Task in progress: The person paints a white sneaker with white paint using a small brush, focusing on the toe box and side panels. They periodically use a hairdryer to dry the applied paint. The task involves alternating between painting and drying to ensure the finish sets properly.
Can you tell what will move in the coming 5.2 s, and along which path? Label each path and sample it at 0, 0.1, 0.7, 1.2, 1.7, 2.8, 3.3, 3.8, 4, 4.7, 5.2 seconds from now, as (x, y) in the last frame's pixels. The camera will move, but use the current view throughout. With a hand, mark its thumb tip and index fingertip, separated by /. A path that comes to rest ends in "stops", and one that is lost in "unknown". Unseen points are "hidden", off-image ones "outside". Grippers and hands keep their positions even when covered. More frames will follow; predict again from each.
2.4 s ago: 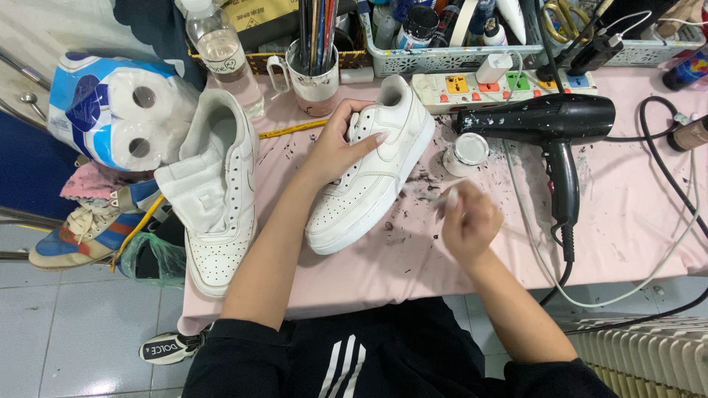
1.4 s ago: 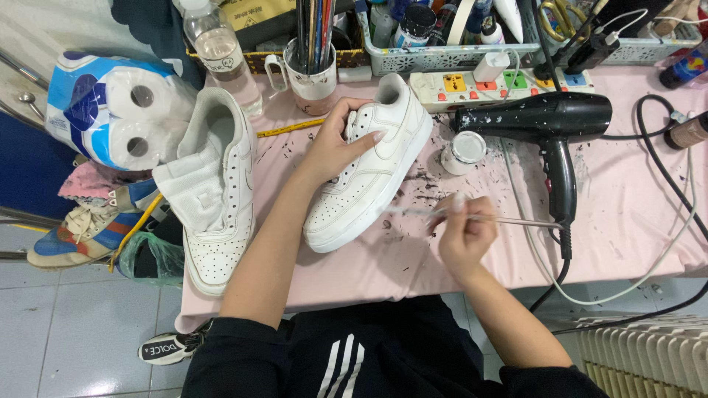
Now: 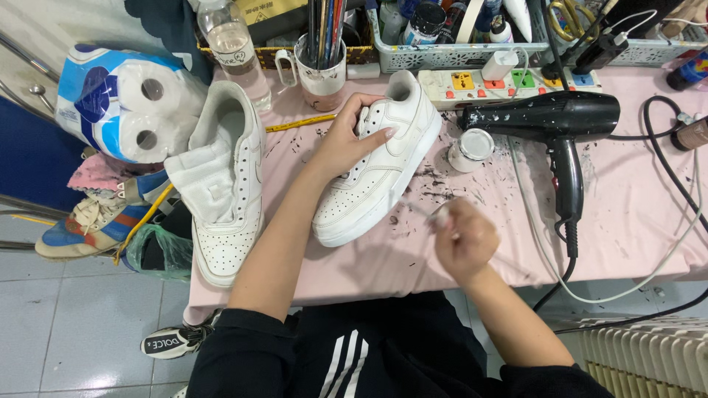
thin clear-handled paintbrush: (462, 230) (447, 262) (459, 242) (489, 226) (465, 221) (456, 267) (495, 229) (459, 227) (486, 223) (494, 216) (477, 227)
right hand: (445, 209)/(454, 223) (419, 230)/(431, 244) (443, 222)/(452, 231) (469, 205)/(472, 215) (442, 206)/(444, 220) (435, 237)/(440, 250) (478, 205)/(482, 214) (437, 212)/(440, 228) (464, 202)/(468, 215) (476, 198)/(477, 207) (459, 210)/(459, 222)

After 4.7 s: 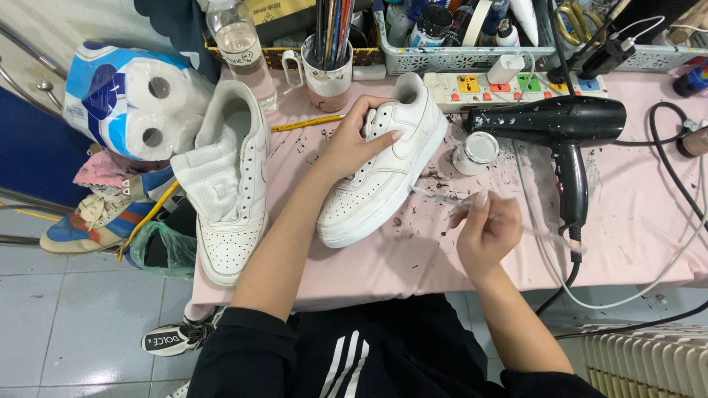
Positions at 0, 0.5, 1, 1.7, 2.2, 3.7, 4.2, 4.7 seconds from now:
thin clear-handled paintbrush: (497, 219) (480, 229) (579, 156) (538, 156) (526, 139) (543, 115) (515, 158) (530, 126)
right hand: (478, 201)/(479, 210) (462, 212)/(461, 224) (576, 133)/(567, 153) (514, 129)/(519, 147) (501, 125)/(505, 141) (525, 99)/(526, 115) (508, 139)/(507, 154) (507, 118)/(516, 132)

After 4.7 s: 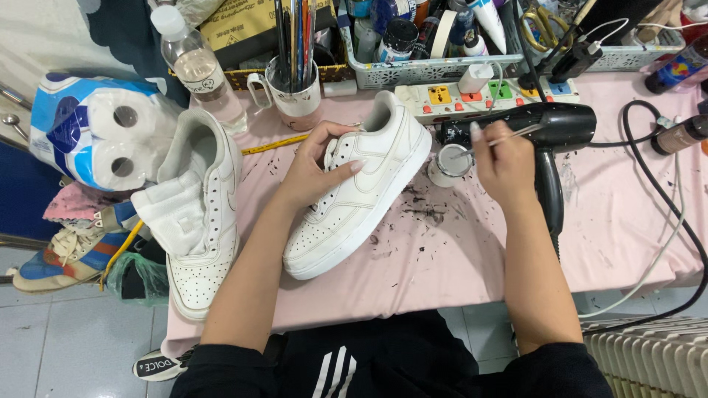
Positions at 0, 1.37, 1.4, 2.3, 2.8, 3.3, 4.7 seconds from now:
thin clear-handled paintbrush: (500, 139) (520, 138) (519, 139) (489, 170) (517, 173) (516, 170) (510, 167)
right hand: (476, 132)/(486, 146) (506, 122)/(506, 135) (507, 121)/(507, 135) (479, 155)/(478, 166) (490, 149)/(491, 161) (496, 149)/(497, 162) (501, 147)/(500, 157)

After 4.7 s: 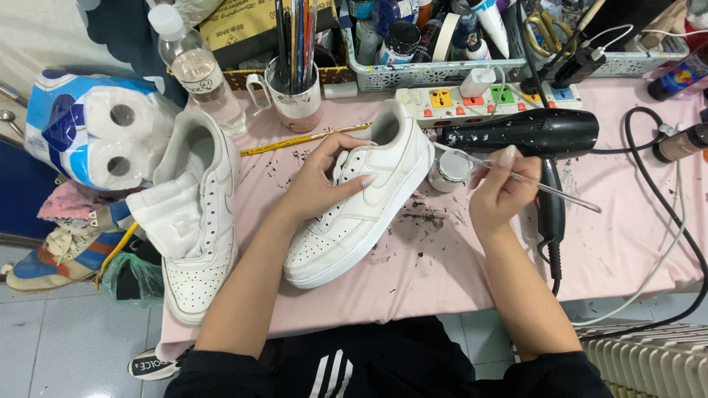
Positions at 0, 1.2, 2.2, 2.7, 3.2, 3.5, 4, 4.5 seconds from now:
thin clear-handled paintbrush: (515, 177) (489, 181) (476, 204) (500, 201) (480, 210) (477, 211) (480, 209) (471, 221)
left hand: (371, 183)/(368, 148) (360, 170)/(354, 138) (355, 161)/(347, 132) stops
right hand: (507, 157)/(505, 166) (475, 166)/(474, 179) (457, 181)/(465, 191) (491, 185)/(489, 194) (466, 197)/(467, 201) (461, 196)/(462, 201) (466, 191)/(468, 200) (449, 194)/(455, 209)

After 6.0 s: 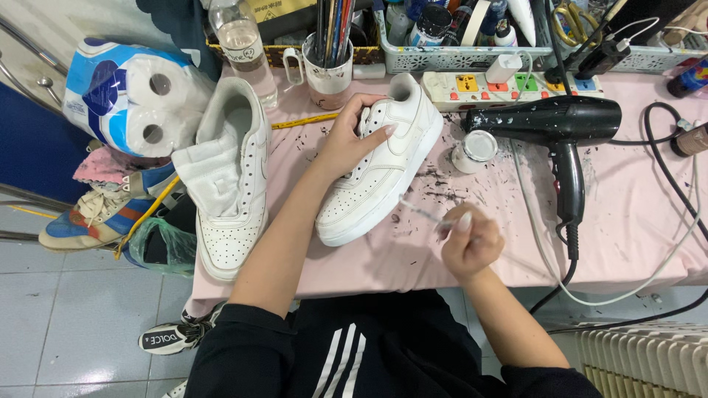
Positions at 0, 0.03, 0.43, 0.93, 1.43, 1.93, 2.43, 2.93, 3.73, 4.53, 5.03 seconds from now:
thin clear-handled paintbrush: (473, 240) (470, 246) (555, 198) (524, 135) (491, 248) (476, 259) (480, 252) (474, 221) (446, 243) (464, 235) (466, 248)
right hand: (468, 215)/(466, 226) (462, 218)/(460, 230) (546, 177)/(539, 184) (505, 127)/(518, 138) (470, 231)/(476, 234) (445, 238)/(458, 243) (449, 227)/(462, 238) (447, 208)/(453, 223) (417, 233)/(423, 242) (442, 217)/(446, 236) (447, 234)/(454, 243)

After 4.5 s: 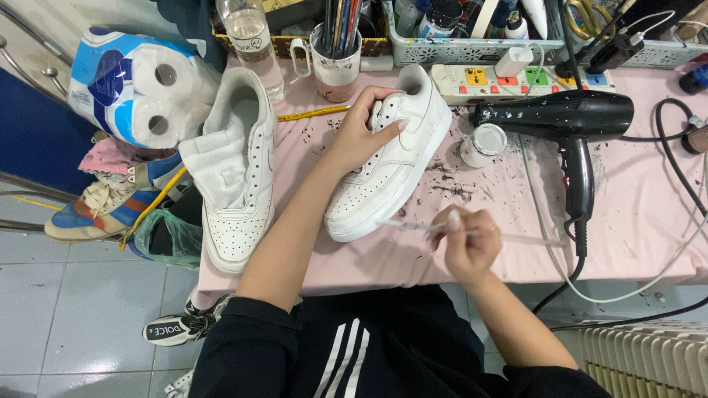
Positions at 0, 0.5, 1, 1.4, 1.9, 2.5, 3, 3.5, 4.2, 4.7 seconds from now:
thin clear-handled paintbrush: (473, 232) (475, 245) (505, 211) (467, 251) (434, 263) (443, 284) (490, 256) (416, 279) (466, 271) (451, 275)
right hand: (451, 214)/(455, 233) (456, 230)/(463, 240) (484, 190)/(488, 201) (437, 231)/(443, 239) (415, 244)/(423, 252) (416, 252)/(426, 263) (475, 234)/(478, 236) (392, 262)/(399, 274) (441, 239)/(448, 251) (418, 245)/(422, 258)

